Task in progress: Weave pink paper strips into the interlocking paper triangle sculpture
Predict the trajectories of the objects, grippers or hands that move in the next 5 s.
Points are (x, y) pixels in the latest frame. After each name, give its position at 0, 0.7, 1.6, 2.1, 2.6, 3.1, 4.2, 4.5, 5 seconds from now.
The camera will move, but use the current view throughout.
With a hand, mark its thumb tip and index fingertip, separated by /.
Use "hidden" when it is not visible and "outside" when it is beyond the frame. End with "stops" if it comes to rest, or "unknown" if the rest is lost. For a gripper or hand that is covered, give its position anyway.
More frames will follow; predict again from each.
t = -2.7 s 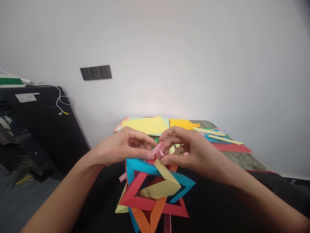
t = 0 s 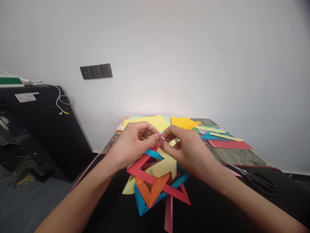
left hand: (163, 136)/(161, 140) (161, 136)/(159, 141) (160, 137)/(157, 142) (161, 137)/(158, 141) (161, 137)/(158, 142) (161, 137)/(160, 142) (167, 144)/(166, 141) (165, 144)/(163, 142) (163, 144)/(162, 142)
right hand: (163, 143)/(162, 145) (161, 140)/(162, 144) (162, 142)/(166, 142) (163, 140)/(165, 139) (163, 139)/(166, 139) (162, 138)/(164, 140) (159, 141)/(160, 142) (161, 141)/(161, 143) (165, 141)/(159, 146)

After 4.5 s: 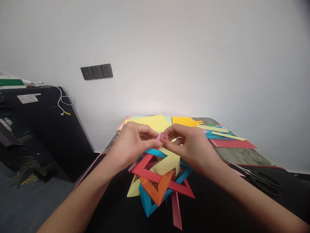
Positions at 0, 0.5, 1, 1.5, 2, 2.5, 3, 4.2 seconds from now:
multicolored interlocking paper triangle sculpture: (160, 175) (160, 176) (162, 175) (163, 177) (159, 174) (149, 171) (133, 173) (123, 169)
folded pink paper strip: hidden (202, 155) (202, 155) (202, 155) (202, 155) (202, 155) (202, 158) (168, 217)
left hand: (166, 144)/(165, 141) (164, 144)/(164, 141) (169, 147)/(172, 143) (167, 150)/(173, 142) (165, 143)/(170, 130) (154, 136)/(152, 143) (132, 144)/(133, 146) (106, 155)/(110, 150)
right hand: (163, 140)/(163, 142) (167, 140)/(161, 146) (167, 143)/(166, 143) (165, 142)/(167, 145) (167, 135)/(164, 136) (185, 142)/(181, 145) (201, 154)/(202, 158) (157, 170)/(158, 180)

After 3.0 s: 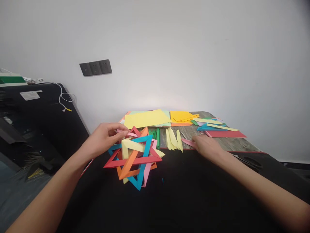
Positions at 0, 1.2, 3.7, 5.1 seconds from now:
multicolored interlocking paper triangle sculpture: (134, 156) (124, 155) (141, 168) (143, 171)
folded pink paper strip: (193, 144) (159, 175) (154, 145) (123, 149)
left hand: (132, 132)/(133, 134) (110, 142)/(112, 140) (124, 160)/(124, 152) (126, 169)/(127, 155)
right hand: (195, 143)/(195, 147) (154, 154)/(155, 163) (191, 143)/(190, 144) (157, 148)/(161, 151)

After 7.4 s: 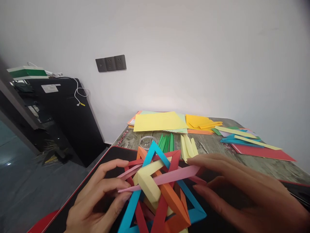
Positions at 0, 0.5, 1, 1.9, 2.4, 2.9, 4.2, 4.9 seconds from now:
multicolored interlocking paper triangle sculpture: (157, 191) (159, 191) (158, 190) (160, 193) (164, 194) (166, 194) (161, 196) (166, 197)
folded pink paper strip: (162, 179) (162, 178) (161, 178) (165, 184) (170, 179) hidden (176, 190) (179, 189)
left hand: (122, 190)/(128, 190) (120, 189)/(126, 192) (124, 188)/(131, 188) (131, 199)/(137, 178) outside/(138, 183) outside/(143, 185) (138, 219)/(140, 190) outside/(141, 187)
right hand: (196, 183)/(190, 164) (191, 180)/(183, 166) (190, 181)/(180, 166) (192, 178)/(189, 174) (193, 176)/(190, 167) unknown

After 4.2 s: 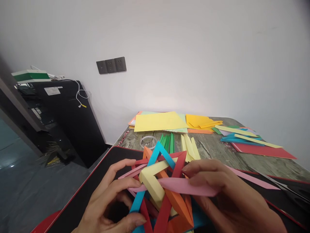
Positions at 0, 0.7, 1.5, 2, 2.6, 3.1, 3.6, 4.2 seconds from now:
folded pink paper strip: (175, 185) (177, 183) (179, 178) (176, 181) (176, 180) (176, 179) (177, 178) (172, 179)
left hand: (140, 213)/(141, 186) (146, 226)/(142, 183) (151, 224)/(163, 205) (148, 209)/(166, 209) (150, 216)/(168, 208) (146, 207)/(168, 207) (138, 213)/(138, 179) (133, 189)/(138, 189)
right hand: (191, 187)/(188, 185) (196, 176)/(187, 184) (202, 177)/(187, 177) (198, 181)/(185, 179) (192, 185)/(185, 181) (191, 186)/(186, 181) (193, 180)/(184, 177) (193, 176)/(184, 167)

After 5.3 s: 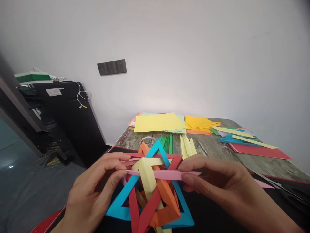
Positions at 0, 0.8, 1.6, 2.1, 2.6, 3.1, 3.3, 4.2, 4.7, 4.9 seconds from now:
multicolored interlocking paper triangle sculpture: (151, 186) (178, 203) (174, 200) (169, 201) (169, 201) (170, 205) (170, 205) (170, 204) stops
folded pink paper strip: (162, 175) (166, 174) (167, 158) (170, 154) (170, 151) (171, 152) stops
left hand: (124, 170)/(128, 170) (141, 197)/(145, 187) (176, 162)/(183, 162) (172, 152)/(174, 165) (170, 148)/(166, 162) (171, 149)/(167, 161) (170, 149)/(167, 161) (171, 150)/(168, 163) (174, 157)/(175, 165) (175, 159)/(182, 160)
right hand: (181, 175)/(179, 176) (195, 174)/(185, 155) (182, 160)/(175, 154) (178, 161)/(171, 163) (172, 154)/(173, 158) (171, 152)/(174, 158) (173, 151)/(173, 158) (172, 152)/(171, 155) (176, 154)/(176, 155) (177, 155)/(176, 154)

